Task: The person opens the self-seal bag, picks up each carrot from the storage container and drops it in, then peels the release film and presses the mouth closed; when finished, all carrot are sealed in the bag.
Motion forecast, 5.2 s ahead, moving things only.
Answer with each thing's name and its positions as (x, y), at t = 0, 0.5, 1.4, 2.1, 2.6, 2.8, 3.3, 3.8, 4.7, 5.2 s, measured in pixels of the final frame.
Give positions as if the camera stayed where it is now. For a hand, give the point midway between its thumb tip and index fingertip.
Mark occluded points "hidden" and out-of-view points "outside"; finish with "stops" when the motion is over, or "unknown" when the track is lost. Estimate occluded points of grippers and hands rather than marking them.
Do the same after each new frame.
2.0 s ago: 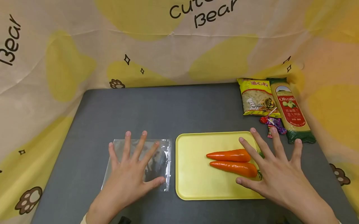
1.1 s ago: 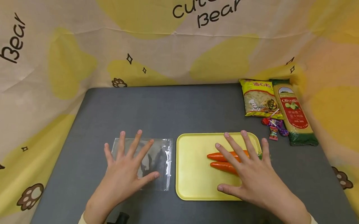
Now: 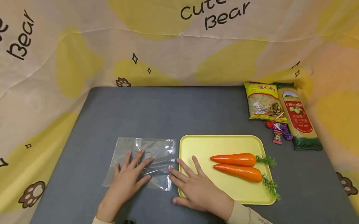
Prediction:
clear plastic self-seal bag: (144, 163) (144, 162) (146, 162) (145, 168) (144, 156) (150, 161) (154, 185) (150, 163) (146, 160) (146, 158)
left hand: (150, 168) (144, 169) (141, 168) (138, 172) (132, 164) (135, 162) (156, 179) (155, 177) (145, 171) (136, 165)
right hand: (169, 189) (170, 188) (171, 188) (164, 180) (171, 165) (173, 164) (169, 181) (170, 189) (170, 184) (171, 181)

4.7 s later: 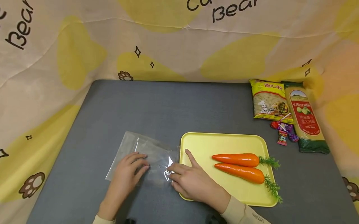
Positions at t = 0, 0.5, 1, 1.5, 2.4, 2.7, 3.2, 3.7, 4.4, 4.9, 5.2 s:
orange carrot with green top: (242, 172) (242, 172) (234, 170) (224, 173) (183, 170) (184, 170) (177, 170) (156, 170) (154, 165) (151, 162) (150, 160)
left hand: (145, 168) (136, 161) (138, 161) (140, 161) stops
right hand: (170, 181) (171, 179) (233, 175) (226, 179) (187, 171) (204, 171) (195, 169) (177, 179) (179, 179) (169, 171) (167, 171)

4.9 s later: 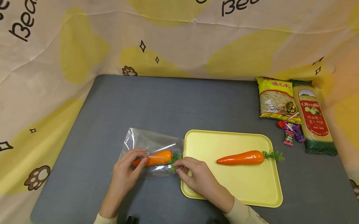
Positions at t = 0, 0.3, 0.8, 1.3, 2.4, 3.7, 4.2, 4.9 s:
clear plastic self-seal bag: (151, 152) (151, 152) (151, 152) (152, 152) (151, 153) (150, 152) (153, 153) (163, 143)
orange carrot with green top: (155, 159) (154, 158) (154, 154) (154, 152) (154, 152) (154, 152) (156, 148) (161, 138)
orange carrot with green top: (243, 158) (243, 158) (243, 158) (240, 159) (167, 161) (146, 163) (150, 163) (164, 148)
left hand: (145, 158) (145, 159) (146, 158) (146, 158) (146, 158) (145, 157) (153, 143) (169, 136)
right hand: (173, 169) (171, 168) (174, 165) (238, 159) (184, 154) (174, 163) (178, 165) (202, 157)

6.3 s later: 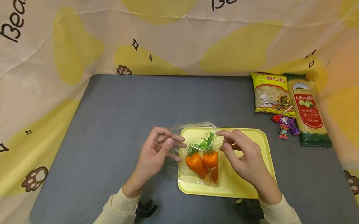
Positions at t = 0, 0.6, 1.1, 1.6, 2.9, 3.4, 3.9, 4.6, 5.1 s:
clear plastic self-seal bag: (197, 154) (197, 155) (200, 159) (204, 160) (207, 157) (206, 156) (199, 163) stops
orange carrot with green top: (196, 165) (196, 166) (195, 167) (205, 168) (207, 170) (206, 170) (204, 172) stops
orange carrot with green top: (211, 164) (210, 165) (208, 167) (217, 166) (219, 165) (218, 164) stops
left hand: (170, 139) (171, 139) (171, 138) (175, 138) (183, 136) (184, 132) (184, 132) (185, 141) (188, 138)
right hand: (218, 139) (219, 140) (219, 142) (217, 136) (230, 132) (232, 126) (184, 136) (180, 135) (197, 125)

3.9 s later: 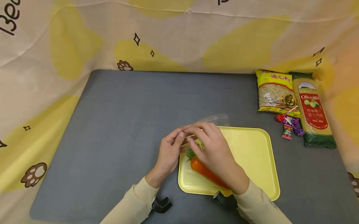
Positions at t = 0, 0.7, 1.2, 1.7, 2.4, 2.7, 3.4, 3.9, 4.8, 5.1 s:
clear plastic self-seal bag: (201, 163) (200, 163) (201, 162) (200, 160) (199, 159) (199, 159) (196, 158) (193, 159) (195, 157) (195, 156)
orange carrot with green top: (206, 172) (206, 173) (206, 174) (200, 173) (200, 170) (200, 170) (196, 170) (193, 172) (197, 171) (196, 166)
orange carrot with green top: (219, 166) (219, 167) (218, 165) (213, 163) (211, 159) (211, 159) (208, 162) (205, 164) (208, 162) (208, 159)
thin clear release film strip: hidden hidden (202, 126) (245, 120) (257, 147) stops
left hand: (186, 131) (186, 140) (189, 138) (173, 133) (172, 132) (174, 134) (167, 128) (163, 127) (166, 124) (164, 119)
right hand: (186, 136) (182, 135) (199, 125) (282, 113) (296, 132) (246, 124) (209, 129) (208, 133) (211, 133) (214, 129)

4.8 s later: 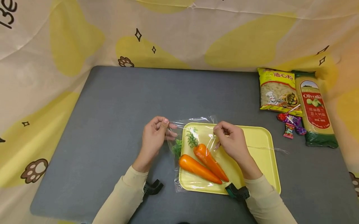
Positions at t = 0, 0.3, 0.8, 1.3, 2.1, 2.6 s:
clear plastic self-seal bag: (196, 156) (197, 154) (200, 154) (200, 151) (201, 151) (196, 148)
orange carrot with green top: (198, 169) (198, 164) (199, 164) (197, 162) (199, 160) (192, 158)
orange carrot with green top: (209, 161) (209, 157) (210, 157) (208, 156) (210, 153) (205, 153)
left hand: (167, 122) (165, 117) (173, 125) (171, 124) (171, 130) (167, 122)
right hand: (213, 131) (216, 127) (215, 125) (216, 124) (219, 124) (214, 121)

